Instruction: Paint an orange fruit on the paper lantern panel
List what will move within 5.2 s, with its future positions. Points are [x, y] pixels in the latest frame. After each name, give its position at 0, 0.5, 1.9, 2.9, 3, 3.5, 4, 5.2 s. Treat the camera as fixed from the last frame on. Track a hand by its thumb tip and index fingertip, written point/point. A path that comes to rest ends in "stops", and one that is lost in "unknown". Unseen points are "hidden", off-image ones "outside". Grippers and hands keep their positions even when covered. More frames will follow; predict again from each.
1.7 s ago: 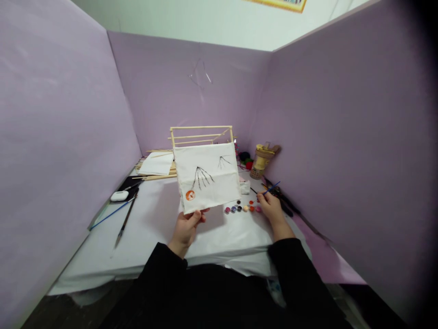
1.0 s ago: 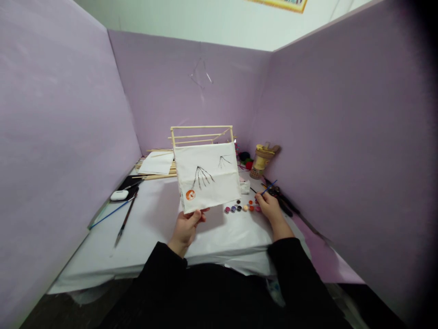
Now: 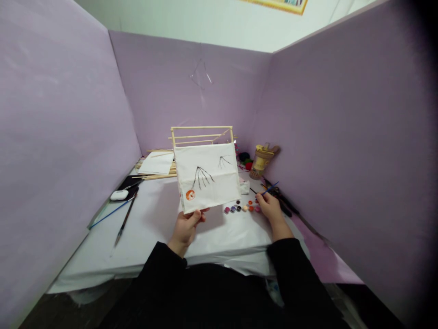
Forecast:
thin blue paintbrush: [266, 191] [277, 190] [221, 212] [220, 207] stops
right hand: [257, 195]/[256, 197] [263, 191]/[261, 195] [198, 206]/[196, 204] [199, 204]/[197, 204] [199, 204]/[197, 205] stops

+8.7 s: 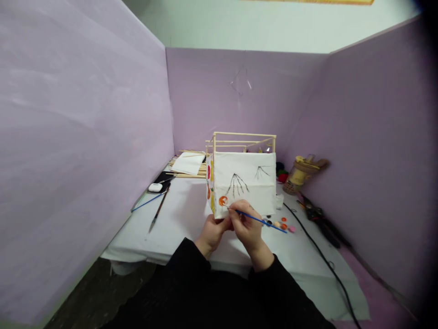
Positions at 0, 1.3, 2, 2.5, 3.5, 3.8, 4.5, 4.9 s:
thin blue paintbrush: [256, 218] [258, 218] [259, 215] [310, 210] [257, 220] [260, 219] stops
right hand: [232, 210]/[230, 210] [233, 211]/[231, 212] [234, 209]/[233, 210] [282, 203]/[283, 206] [235, 207]/[236, 209] [237, 208]/[238, 210] [236, 207]/[237, 210] [239, 208]/[241, 210]

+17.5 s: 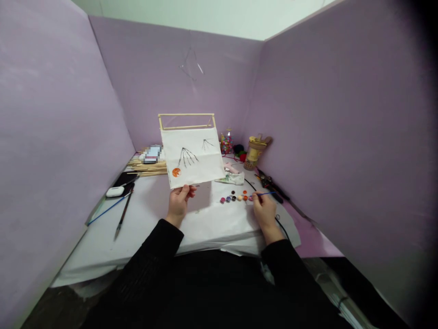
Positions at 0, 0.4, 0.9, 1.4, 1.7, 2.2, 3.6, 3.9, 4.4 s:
thin blue paintbrush: [262, 195] [263, 194] [264, 195] [263, 194] [263, 195] [263, 195] [265, 195] [265, 195] [284, 202]
right hand: [254, 195]/[252, 194] [254, 195]/[252, 194] [256, 194]/[254, 193] [255, 194]/[252, 193] [254, 193]/[252, 193] [255, 194]/[252, 193] [256, 193]/[254, 194] [256, 193]/[253, 193] [272, 197]/[269, 196]

